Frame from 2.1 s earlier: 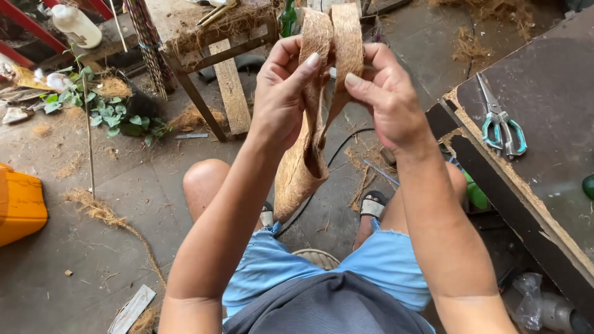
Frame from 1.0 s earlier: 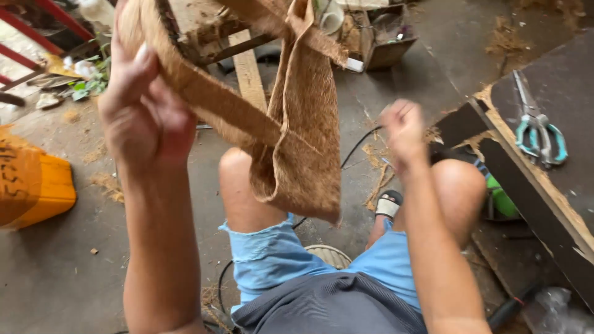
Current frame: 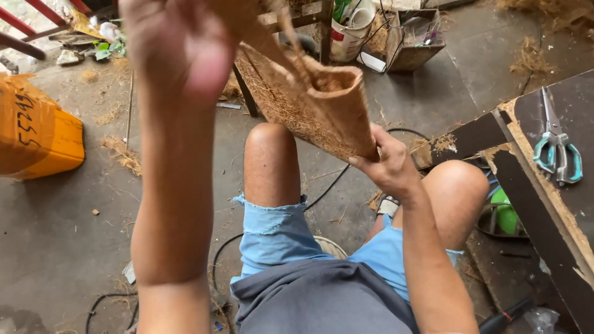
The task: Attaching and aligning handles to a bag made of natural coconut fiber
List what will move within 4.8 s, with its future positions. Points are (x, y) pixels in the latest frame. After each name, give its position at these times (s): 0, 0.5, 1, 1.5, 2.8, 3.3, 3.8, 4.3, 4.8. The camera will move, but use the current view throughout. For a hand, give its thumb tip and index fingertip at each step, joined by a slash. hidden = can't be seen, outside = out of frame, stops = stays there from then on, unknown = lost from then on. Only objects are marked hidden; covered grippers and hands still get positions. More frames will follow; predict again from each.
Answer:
coconut fiber tote bag with handles: (306, 102) (255, 146) (251, 147) (258, 141) (261, 151) (268, 159) (271, 158) (270, 164) (273, 156)
right hand: (351, 166)/(355, 127) (282, 238)/(279, 211) (242, 195)/(252, 199) (238, 193)/(247, 193) (242, 91)/(245, 77) (240, 95)/(231, 94) (239, 97)/(225, 93) (241, 100)/(239, 99) (243, 99)/(258, 67)

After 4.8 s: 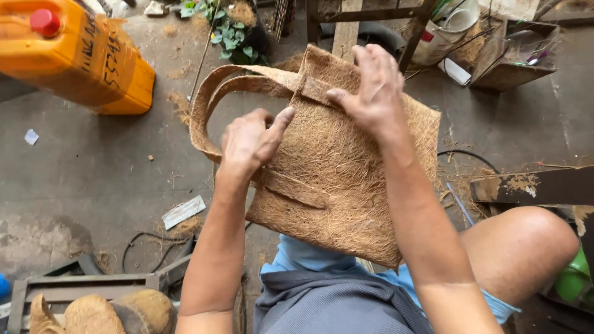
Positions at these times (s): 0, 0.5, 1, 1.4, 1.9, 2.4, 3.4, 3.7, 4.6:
coconut fiber tote bag with handles: (339, 156) (404, 204) (419, 256) (412, 261) (444, 262) (441, 259) (477, 268) (493, 268) (503, 278)
left hand: (291, 112)/(267, 127) (406, 125)/(397, 104) (498, 225)/(499, 211) (481, 223)/(488, 211) (442, 182)/(436, 147) (436, 154)/(419, 164) (466, 124)/(427, 159) (473, 124)/(443, 154) (480, 283)/(500, 150)
right hand: (326, 93)/(349, 64) (458, 165)/(510, 132) (510, 275)/(529, 273) (524, 227)/(529, 223) (547, 251)/(562, 226) (548, 252)/(550, 244) (506, 228)/(524, 233) (536, 256)/(545, 254) outside

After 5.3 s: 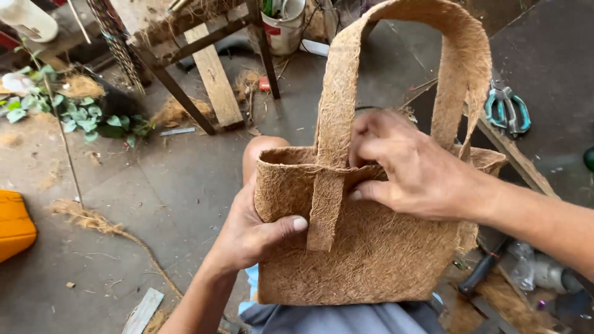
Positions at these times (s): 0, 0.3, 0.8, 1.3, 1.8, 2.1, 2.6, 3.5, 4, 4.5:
coconut fiber tote bag with handles: (362, 227) (365, 227) (361, 231) (358, 216) (356, 194) (347, 202) (338, 199) (323, 85) (348, 116) (326, 134)
left hand: (299, 226)/(298, 176) (298, 224)/(296, 182) (293, 220)/(288, 184) (289, 218)/(283, 169) (294, 223)/(279, 184) (269, 169)/(247, 129) (285, 131)/(290, 110) (290, 43)/(327, 4) (345, 79)/(330, 65) (313, 74)/(321, 42)
right hand: (353, 192)/(375, 171) (355, 194)/(352, 165) (360, 180)/(345, 159) (369, 159)/(365, 148) (354, 139)/(355, 128) (331, 142)/(330, 134) (346, 127)/(340, 112) outside (368, 57)/(361, 58) (371, 61)/(365, 49)

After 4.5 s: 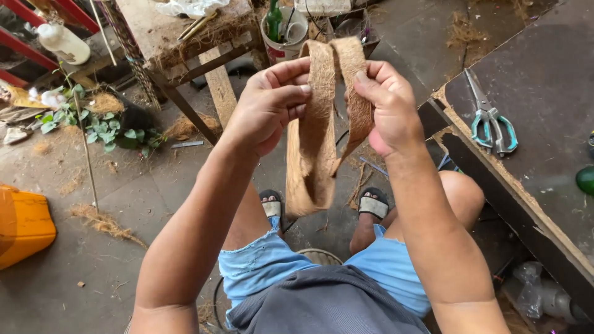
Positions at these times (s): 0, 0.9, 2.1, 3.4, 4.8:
coconut fiber tote bag with handles: (317, 144) (313, 133) (237, 170) (325, 182) (331, 195)
left hand: (305, 91)/(314, 65) (311, 69)/(309, 41) (93, 264)/(106, 224) (264, 263)/(270, 241) (267, 156)/(266, 154)
right hand: (357, 81)/(352, 71) (347, 60)/(332, 49) (283, 139)/(292, 123) (317, 247)/(315, 230) (308, 163)/(306, 158)

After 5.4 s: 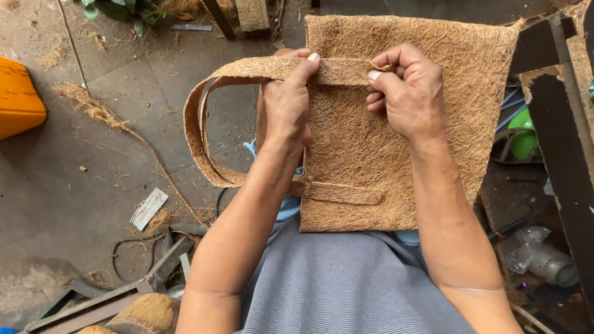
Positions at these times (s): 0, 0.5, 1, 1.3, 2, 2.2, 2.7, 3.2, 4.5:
left hand: (315, 65)/(313, 55) (313, 67)/(311, 55) (316, 86)/(307, 80) (313, 94)/(312, 93) (311, 96)/(313, 94) (310, 95)/(312, 95) (302, 73)/(294, 70) (299, 68)/(301, 72) (312, 75)/(299, 51)
right hand: (377, 74)/(372, 70) (379, 71)/(376, 73) (380, 72)/(380, 73) (326, 68)/(337, 55) (330, 72)/(322, 67) (328, 72)/(321, 67) (325, 75)/(326, 76) (326, 71)/(324, 72) (355, 69)/(378, 41)

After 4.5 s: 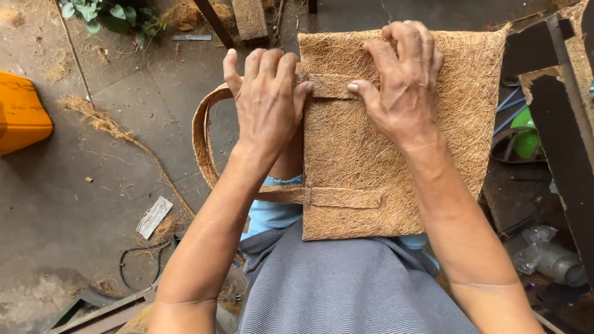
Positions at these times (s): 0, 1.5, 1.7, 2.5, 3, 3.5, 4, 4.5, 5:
coconut fiber tote bag with handles: (390, 137) outside (562, 212) (432, 237) outside (469, 84) (397, 107) (416, 93) (422, 107)
left hand: (306, 83)/(292, 60) (369, 148)/(392, 85) (357, 151)/(387, 91) (335, 175)/(352, 146) (377, 85)/(395, 50) (423, 136)/(396, 65) (427, 53)/(443, 37) (444, 35)/(447, 26) (404, 83)/(412, 54)

